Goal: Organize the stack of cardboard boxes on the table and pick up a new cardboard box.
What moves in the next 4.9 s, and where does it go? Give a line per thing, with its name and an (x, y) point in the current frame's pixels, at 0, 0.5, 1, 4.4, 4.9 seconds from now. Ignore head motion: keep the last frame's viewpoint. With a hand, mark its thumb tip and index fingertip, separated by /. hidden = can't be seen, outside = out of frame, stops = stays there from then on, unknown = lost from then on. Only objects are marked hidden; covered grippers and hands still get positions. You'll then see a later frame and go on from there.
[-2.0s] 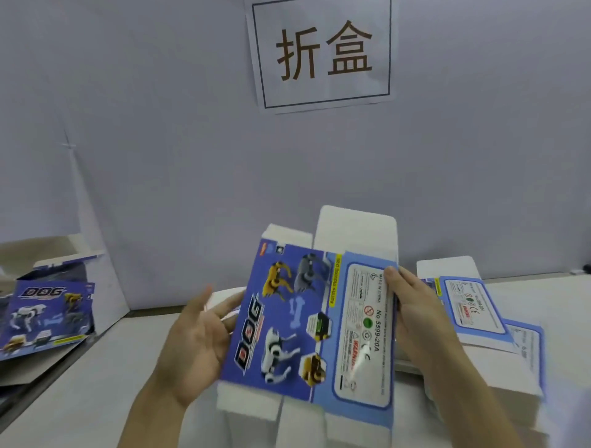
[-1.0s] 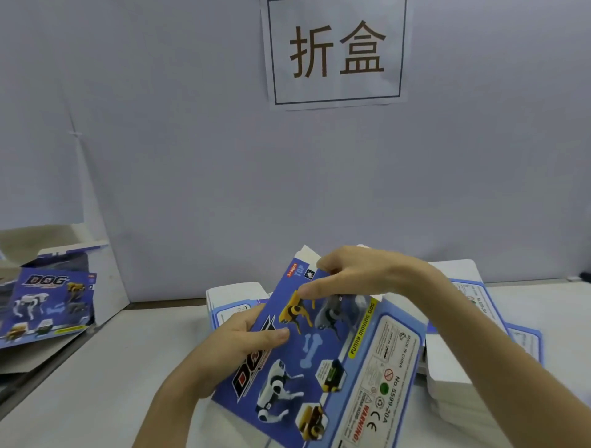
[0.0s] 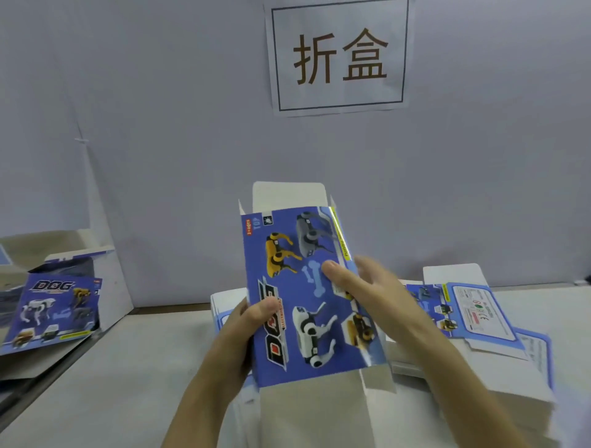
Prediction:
blue robot dog toy box: (309, 296) (322, 316) (328, 316) (369, 263) (347, 273)
left hand: (287, 314)/(292, 296) (277, 301)/(279, 296) (287, 306)/(282, 298) (407, 367)/(308, 212) (401, 303)/(290, 189)
right hand: (318, 268)/(328, 263) (356, 293)/(342, 307) (369, 296)/(359, 310) (409, 257)/(446, 222) (380, 330)/(408, 247)

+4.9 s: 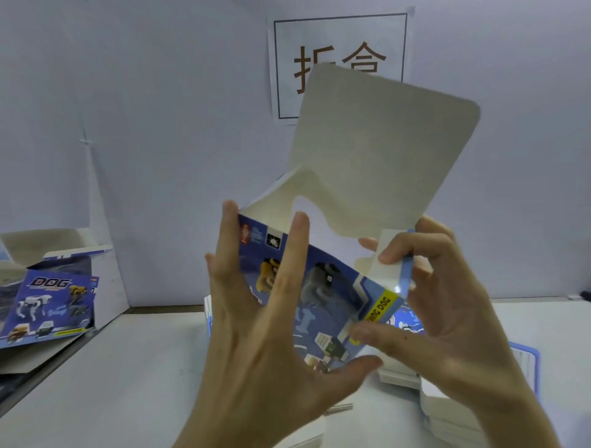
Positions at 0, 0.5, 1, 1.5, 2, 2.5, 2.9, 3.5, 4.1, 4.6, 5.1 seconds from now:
blue robot dog toy box: (323, 282) (299, 282) (307, 290) (318, 301) (314, 303) (303, 287) (289, 282) (337, 341) (320, 339) (311, 338) (307, 282)
left hand: (373, 313)/(275, 200) (341, 325)/(299, 265) (343, 342)/(326, 285) (352, 349)/(350, 292) (346, 351)/(348, 300) (326, 327)/(320, 289) (335, 322)/(328, 286) (303, 302)/(261, 201) unknown
right hand: (351, 338)/(381, 260) (410, 251)/(466, 232) (405, 257)/(422, 208) (357, 315)/(348, 236) (400, 255)/(408, 299) (388, 267)/(371, 234) (344, 283)/(331, 240) (410, 254)/(400, 245) unknown

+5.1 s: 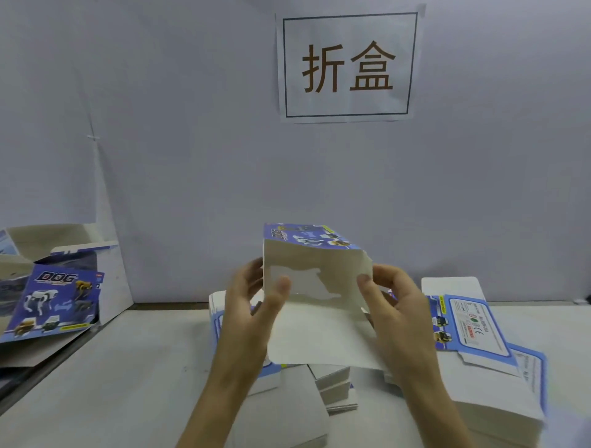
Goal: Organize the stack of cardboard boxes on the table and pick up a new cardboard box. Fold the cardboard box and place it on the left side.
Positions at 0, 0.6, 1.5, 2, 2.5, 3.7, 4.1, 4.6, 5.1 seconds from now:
blue robot dog toy box: (316, 282) (322, 297) (266, 238) (264, 252) (259, 247) outside hidden hidden hidden
blue robot dog toy box: (272, 374) (272, 374) (272, 374) (272, 374) (272, 374) (272, 374) (263, 347) (260, 283) (246, 240)
left hand: (290, 275)/(278, 260) (259, 298)/(276, 285) (278, 303)/(268, 261) (284, 302)/(284, 303) (262, 295)/(274, 283) (209, 266)/(213, 262) (247, 337)/(245, 330) (241, 278)/(243, 279) (184, 237)/(188, 234)
right hand: (361, 272)/(359, 268) (376, 276)/(362, 275) (375, 289)/(367, 297) (393, 271)/(354, 257) (377, 275)/(348, 268) (232, 413)/(233, 358) (273, 416)/(253, 379) (344, 280)/(364, 235) (335, 289)/(362, 235)

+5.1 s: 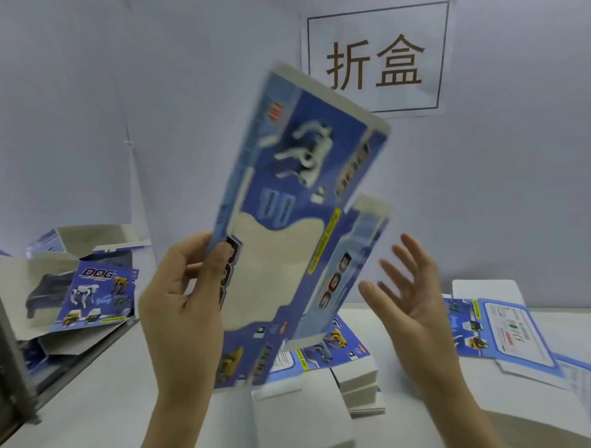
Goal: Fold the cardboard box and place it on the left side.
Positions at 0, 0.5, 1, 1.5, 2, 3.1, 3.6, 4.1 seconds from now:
blue robot dog toy box: (291, 240) (314, 262) (311, 264) (298, 262) (302, 275) (347, 280) (354, 306) (352, 306)
left hand: (217, 237)/(221, 233) (272, 259)/(234, 225) (273, 268)/(276, 254) (243, 268)/(243, 260) (297, 299)/(292, 304) (335, 330)/(322, 293) (294, 300)/(300, 298) (312, 300)/(294, 278)
right hand: (364, 290)/(393, 235) (382, 288)/(369, 270) (327, 326)/(301, 277) (357, 324)/(366, 264) (353, 318)/(348, 284) (368, 285)/(344, 295) (386, 292)/(375, 305) (391, 295)/(379, 298)

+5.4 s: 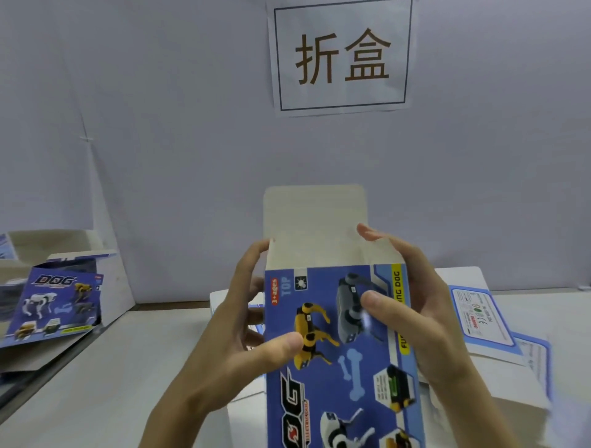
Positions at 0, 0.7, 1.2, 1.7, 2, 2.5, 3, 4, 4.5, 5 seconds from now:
blue robot dog toy box: (340, 360) (332, 358) (332, 344) (332, 285) (321, 264) (296, 280) (302, 291) (296, 292) (292, 283) (296, 292)
left hand: (297, 342)/(273, 241) (296, 335)/(279, 273) (290, 304)/(268, 225) (387, 378)/(286, 215) (354, 329)/(299, 216) (332, 334)/(301, 262) (336, 329)/(318, 302) (321, 333)/(305, 297) (326, 329)/(285, 296) (335, 338)/(304, 304)
right hand: (366, 300)/(361, 238) (363, 296)/(363, 271) (374, 281)/(387, 254) (373, 275)/(424, 237) (416, 270)/(465, 188) (426, 246)/(431, 207) (412, 250)/(419, 216) (380, 263)/(351, 224) (322, 286)/(322, 261) (367, 265)/(361, 237)

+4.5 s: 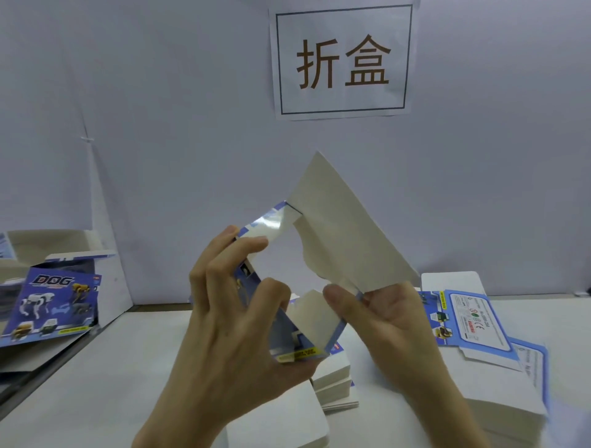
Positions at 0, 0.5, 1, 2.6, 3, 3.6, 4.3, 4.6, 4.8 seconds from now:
blue robot dog toy box: (291, 286) (295, 296) (291, 292) (315, 330) (309, 325) (300, 316) (305, 314) (259, 298) (243, 302)
left hand: (325, 333)/(284, 299) (333, 341)/(302, 307) (343, 328)/(306, 301) (255, 281)/(229, 209) unknown
right hand: (321, 290)/(321, 265) (366, 270)/(359, 242) (327, 309)/(317, 246) (399, 246)/(397, 193) unknown

